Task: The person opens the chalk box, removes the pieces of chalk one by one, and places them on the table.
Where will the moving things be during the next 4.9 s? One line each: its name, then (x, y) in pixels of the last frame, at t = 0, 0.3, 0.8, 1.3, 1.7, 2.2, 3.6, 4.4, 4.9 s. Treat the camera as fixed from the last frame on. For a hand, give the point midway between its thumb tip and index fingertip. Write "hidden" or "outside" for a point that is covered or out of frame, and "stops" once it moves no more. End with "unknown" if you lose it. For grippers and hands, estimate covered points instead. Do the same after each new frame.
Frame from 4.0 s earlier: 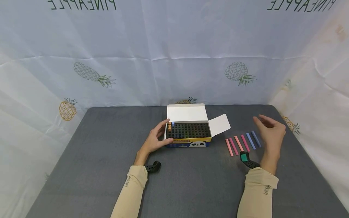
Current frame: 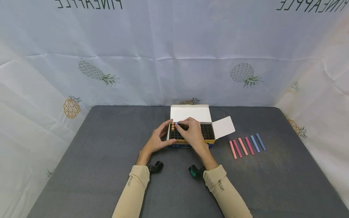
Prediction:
blue chalk stick: (176, 125) (176, 125) (176, 125) (177, 119) (177, 121) (178, 120) (190, 121) (211, 116) (221, 114)
right hand: (176, 125) (176, 125) (176, 125) (176, 119) (176, 121) (176, 120) (189, 120) (212, 114) (223, 112)

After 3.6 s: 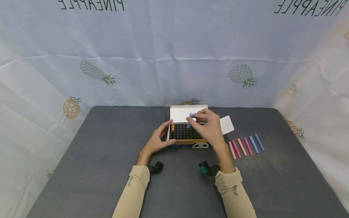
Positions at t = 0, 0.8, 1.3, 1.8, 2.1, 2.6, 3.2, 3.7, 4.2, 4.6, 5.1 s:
blue chalk stick: (190, 121) (210, 115) (221, 114) (231, 114) (234, 113) (246, 114) (258, 117) (264, 122) (270, 132) (271, 143) (267, 141)
right hand: (189, 120) (211, 114) (222, 112) (233, 112) (237, 112) (249, 111) (263, 115) (269, 120) (274, 131) (272, 140) (271, 138)

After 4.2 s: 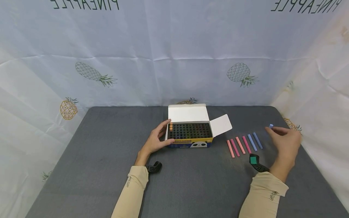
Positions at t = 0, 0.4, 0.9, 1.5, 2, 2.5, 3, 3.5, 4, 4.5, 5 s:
blue chalk stick: (269, 130) (269, 142) (265, 140) (261, 139) stops
right hand: (272, 129) (271, 138) (269, 137) (266, 136) (265, 135) (264, 120) (248, 113) (229, 112) (216, 113) (208, 114) (195, 118)

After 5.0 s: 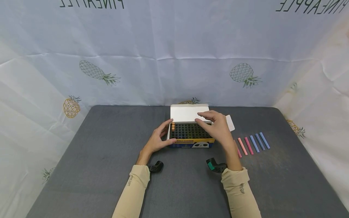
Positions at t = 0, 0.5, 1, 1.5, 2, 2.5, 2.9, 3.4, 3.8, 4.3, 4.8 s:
orange chalk stick: (173, 128) (173, 128) (173, 128) (173, 128) (173, 128) (173, 127) (173, 126) (175, 122) (181, 119) (188, 118) (198, 116)
right hand: (198, 118) (189, 119) (176, 122) (172, 125) (172, 131) (172, 129) (171, 126) (173, 123) (180, 120) (187, 118) (197, 116)

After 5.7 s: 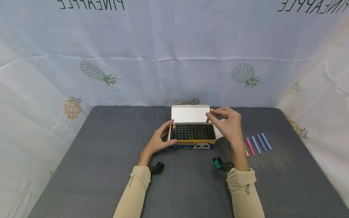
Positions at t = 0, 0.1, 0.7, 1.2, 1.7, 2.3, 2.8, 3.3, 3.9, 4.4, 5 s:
orange chalk stick: (209, 116) (212, 115) (221, 114) (225, 114) (232, 114) (244, 116) (253, 119) (260, 122) (271, 134) (275, 141) (271, 141)
right hand: (210, 114) (212, 113) (222, 112) (227, 112) (234, 112) (247, 113) (256, 117) (263, 121) (275, 134) (277, 141) (272, 138)

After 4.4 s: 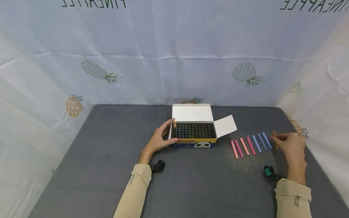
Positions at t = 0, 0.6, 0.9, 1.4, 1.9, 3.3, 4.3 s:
right hand: (277, 140) (273, 137) (273, 137) (278, 131) (276, 124) (232, 113) (219, 111)

